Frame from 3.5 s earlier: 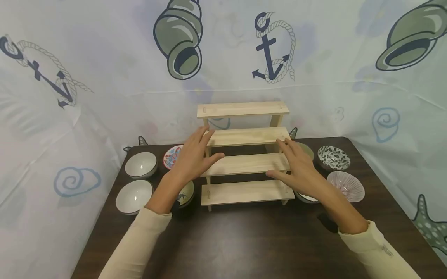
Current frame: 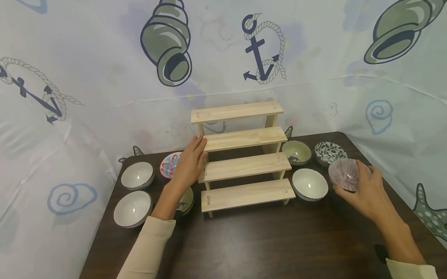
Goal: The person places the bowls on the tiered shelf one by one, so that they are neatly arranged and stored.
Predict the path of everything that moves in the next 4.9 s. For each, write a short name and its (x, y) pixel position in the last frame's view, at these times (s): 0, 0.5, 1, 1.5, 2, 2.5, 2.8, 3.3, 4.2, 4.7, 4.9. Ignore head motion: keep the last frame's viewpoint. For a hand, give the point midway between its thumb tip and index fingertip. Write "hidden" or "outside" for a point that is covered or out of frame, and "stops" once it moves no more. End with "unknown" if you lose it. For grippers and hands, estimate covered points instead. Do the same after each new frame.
purple striped bowl: (346, 174) (336, 168) (323, 163) (312, 162) (300, 162) (285, 155) (278, 149) (265, 142) (243, 135) (236, 126) (230, 123)
right hand: (341, 174) (332, 166) (318, 162) (306, 161) (294, 161) (280, 154) (273, 149) (259, 141) (238, 134) (230, 124) (225, 121)

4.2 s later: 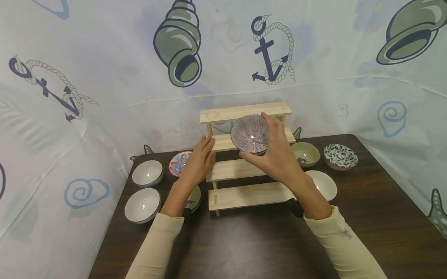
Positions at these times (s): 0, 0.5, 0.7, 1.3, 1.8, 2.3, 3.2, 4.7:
purple striped bowl: (251, 135) (244, 126) (239, 122) (227, 111) (223, 104) stops
right hand: (245, 134) (238, 124) (233, 121) (221, 110) (218, 102) (218, 98) (223, 99) (247, 130)

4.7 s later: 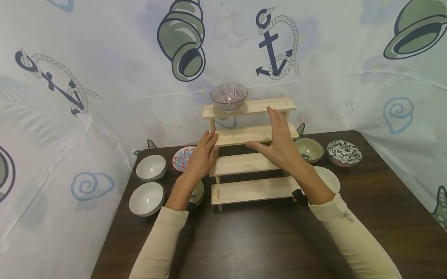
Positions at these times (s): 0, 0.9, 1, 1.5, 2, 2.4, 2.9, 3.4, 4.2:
right hand: (251, 125) (280, 138) (281, 139) (299, 146) (307, 156) (311, 166) (310, 176) (318, 175) (314, 177)

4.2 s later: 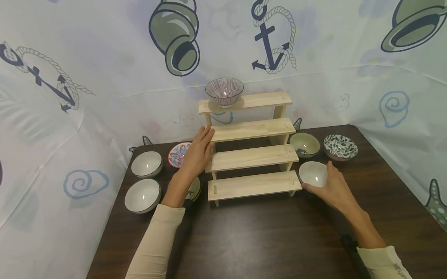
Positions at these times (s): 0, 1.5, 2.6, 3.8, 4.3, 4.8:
white bowl with dark rim and flower motif: (315, 175) (317, 155) (299, 133) (279, 113) (273, 106) (270, 98)
right hand: (310, 172) (310, 153) (291, 129) (271, 111) (265, 105) (262, 96)

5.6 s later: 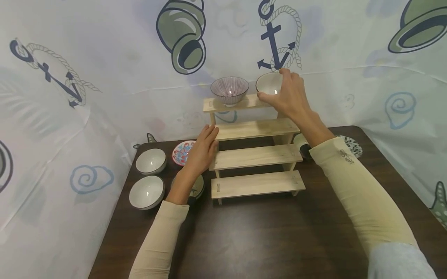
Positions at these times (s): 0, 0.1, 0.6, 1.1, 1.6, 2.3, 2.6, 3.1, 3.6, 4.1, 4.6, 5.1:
black and white leaf-patterned bowl: (351, 146) (351, 146) (351, 146) (351, 146) (351, 146) (351, 146) (351, 146) (351, 146) (351, 146) (339, 144) stops
right hand: (264, 82) (263, 82) (260, 77) (264, 76) (280, 89) (298, 112) (308, 122) (325, 132) (337, 134) (338, 143) stops

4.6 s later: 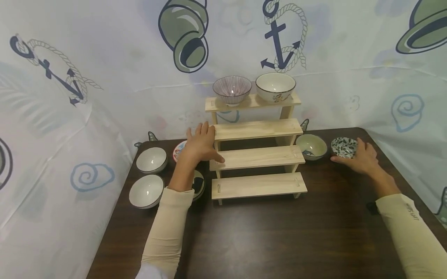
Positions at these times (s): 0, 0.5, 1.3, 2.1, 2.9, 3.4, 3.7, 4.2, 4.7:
black and white leaf-patterned bowl: (346, 148) (347, 148) (357, 139) (357, 142) hidden hidden hidden (333, 155) (304, 149)
right hand: (341, 147) (341, 146) (350, 135) (347, 130) (340, 132) (332, 134) (324, 139) (307, 137) (288, 136)

